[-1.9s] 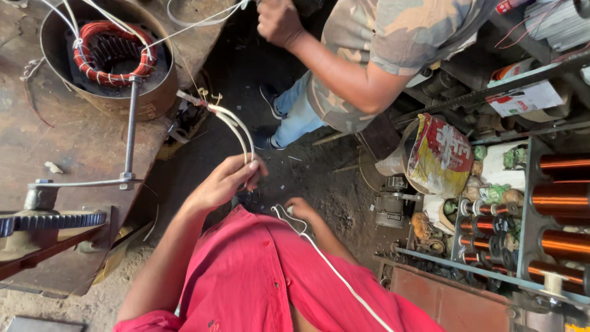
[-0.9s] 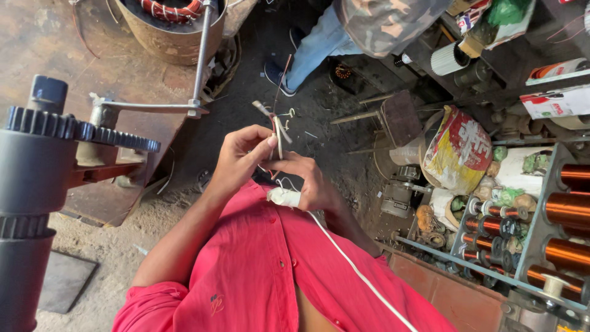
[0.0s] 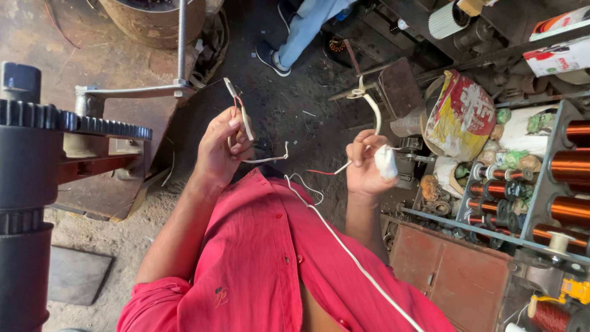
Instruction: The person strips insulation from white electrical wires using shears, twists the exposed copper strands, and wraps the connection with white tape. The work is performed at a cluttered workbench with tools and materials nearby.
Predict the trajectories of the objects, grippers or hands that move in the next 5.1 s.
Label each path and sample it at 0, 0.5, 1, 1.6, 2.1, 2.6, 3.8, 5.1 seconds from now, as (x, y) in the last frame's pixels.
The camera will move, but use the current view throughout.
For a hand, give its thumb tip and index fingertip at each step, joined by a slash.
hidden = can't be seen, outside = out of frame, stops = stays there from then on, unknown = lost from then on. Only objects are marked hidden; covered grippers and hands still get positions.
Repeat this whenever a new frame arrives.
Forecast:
white sleeved wire with small rectangular tip: (245, 120) (281, 133) (272, 136) (272, 93) (269, 115) (221, 25) (264, 87) (254, 112)
long white sleeved copper wire: (377, 124) (335, 120) (316, 125) (292, 129) (291, 142) (292, 132) (269, 101) (313, 112)
left hand: (236, 119)/(234, 131) (284, 144)/(280, 150) (272, 138)/(271, 145) (286, 118)/(284, 114) (286, 137)/(280, 128) (231, 41)/(232, 22) (268, 99)/(275, 86) (246, 101)/(255, 134)
right hand: (397, 173)/(368, 143) (328, 162)/(306, 145) (292, 158)/(288, 152) (280, 171)/(281, 162) (280, 180)/(279, 169) (279, 168)/(279, 157) (275, 170)/(274, 157) (312, 161)/(316, 149)

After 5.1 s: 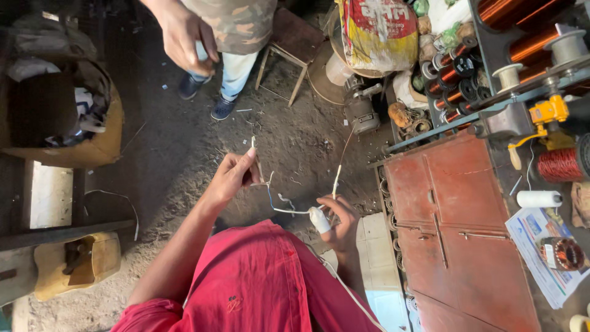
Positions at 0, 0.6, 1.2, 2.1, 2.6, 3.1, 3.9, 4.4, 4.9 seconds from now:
white sleeved wire with small rectangular tip: (256, 161) (258, 165) (341, 174) (545, 303) outside outside outside outside outside
long white sleeved copper wire: (334, 196) (339, 201) (402, 236) outside outside stops
left hand: (250, 152)/(257, 182) (252, 149)/(259, 178) (335, 176)/(335, 195) (539, 313)/(522, 316) outside outside outside outside outside
right hand: (316, 214)/(320, 201) (316, 211)/(320, 201) (380, 239)/(390, 229) outside outside outside outside outside outside

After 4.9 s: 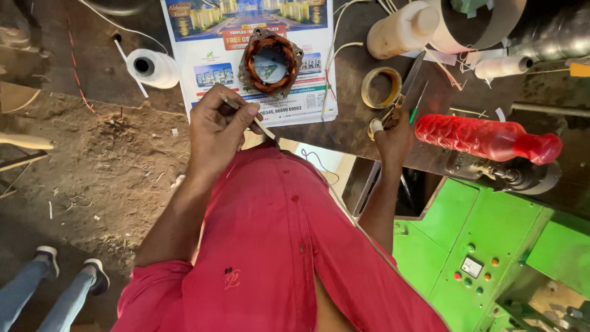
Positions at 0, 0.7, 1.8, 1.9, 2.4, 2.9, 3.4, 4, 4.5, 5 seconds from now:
white sleeved wire with small rectangular tip: (251, 116) (270, 125) (244, 125) (237, 120) (180, 158) (157, 184) (166, 181) (184, 182) (191, 179) (192, 177)
large brass-handled shears: (399, 100) (400, 127) (397, 128) (388, 132) (249, 168) (226, 178) (228, 180) (250, 173) (250, 166) (245, 163)
left hand: (252, 105)/(242, 111) (274, 120)/(270, 112) (247, 119)/(240, 117) (238, 110)/(227, 109) (177, 155)/(156, 148) (179, 187)/(144, 180) (186, 183)/(154, 175) (201, 185)/(175, 181) (203, 176)/(184, 173) (207, 172)/(184, 171)
right hand: (374, 126)/(394, 114) (392, 160)/(379, 147) (378, 156)/(373, 154) (367, 165)/(363, 155) (264, 206)/(286, 160) (249, 212)/(266, 157) (256, 214)/(273, 160) (269, 180)/(291, 157) (265, 192)/(290, 148) (264, 200)/(283, 147)

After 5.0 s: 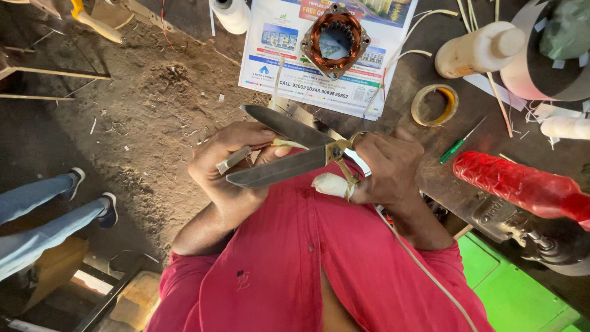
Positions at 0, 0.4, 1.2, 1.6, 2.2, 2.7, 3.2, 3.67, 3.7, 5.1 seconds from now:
white sleeved wire with small rectangular tip: (273, 143) (275, 144) (247, 139) (277, 120) (284, 120) (285, 120) (288, 124) (291, 148) (291, 148) (311, 154)
large brass-handled shears: (333, 151) (333, 152) (332, 145) (327, 137) (331, 135) (334, 136) (337, 138) (334, 147) (334, 147) (344, 154)
left hand: (286, 145)/(269, 135) (286, 146)/(269, 138) (270, 133)/(274, 125) (284, 125)/(277, 114) (284, 133)/(283, 115) (283, 133)/(280, 117) (286, 136)/(284, 120) (302, 149)/(299, 140) (303, 149)/(299, 140) (315, 161)/(311, 159)
right hand: (313, 190)/(351, 151) (315, 187)/(350, 156) (319, 163)/(355, 157) (310, 179)/(351, 144) (316, 160)/(354, 145) (343, 160)/(358, 147) (337, 152)/(359, 149) (333, 162)/(357, 147) (330, 162)/(357, 148) (336, 167)/(351, 153)

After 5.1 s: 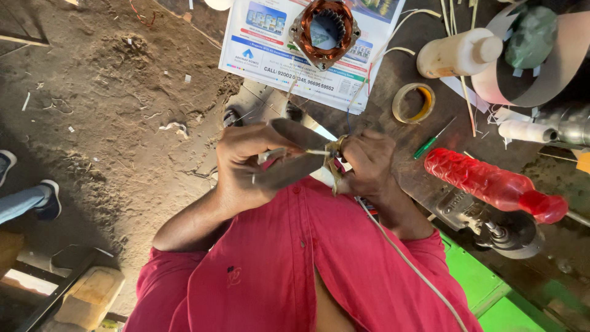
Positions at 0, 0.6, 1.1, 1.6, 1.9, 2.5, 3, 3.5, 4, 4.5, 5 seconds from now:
white sleeved wire with small rectangular tip: (300, 151) (291, 143) (293, 148) (300, 146) (305, 140) (308, 140) (303, 139) (303, 145) (298, 147) (306, 147) (287, 146)
large brass-handled shears: (331, 152) (387, 106) (399, 121) (406, 119) (401, 119) stops
left hand: (303, 159)/(300, 156) (291, 158)/(291, 140) (294, 156)/(292, 140) (302, 153)/(303, 150) (305, 147)/(308, 145) (307, 147)/(306, 145) (301, 146)/(306, 132) (300, 151)/(305, 142) (298, 148)/(302, 148) (303, 151)/(304, 146) (289, 152)/(294, 130)
right hand: (321, 165)/(336, 151) (372, 136)/(373, 135) (378, 149)/(391, 148) (393, 151)/(404, 138) (405, 139)/(420, 123) (316, 176)/(322, 161) (332, 164)/(328, 151) (338, 153)/(326, 149) (335, 157)/(321, 155) (324, 163)/(319, 145) (293, 161)/(292, 135)

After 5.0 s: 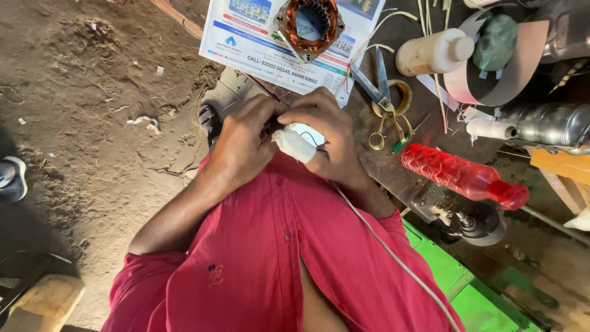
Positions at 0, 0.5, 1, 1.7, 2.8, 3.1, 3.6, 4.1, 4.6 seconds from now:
white sleeved wire with small rectangular tip: (275, 127) (273, 137) (275, 127) (290, 124) (277, 114) (273, 112) (277, 111) (261, 122) (267, 113)
left hand: (276, 134)/(282, 111) (276, 118)/(270, 104) (266, 104)/(267, 92) (255, 126)/(261, 104) (285, 131)/(297, 117) (277, 119)/(292, 116) (277, 119)/(278, 111) (256, 104)/(264, 102) (259, 111)/(259, 108)
right hand: (282, 142)/(281, 115) (287, 166)/(293, 151) (318, 133)/(311, 122) (371, 99)/(324, 104) (364, 116)/(310, 87) (355, 154)/(320, 107) (314, 173)/(281, 124) (338, 161)/(297, 100) (357, 160)/(292, 107)

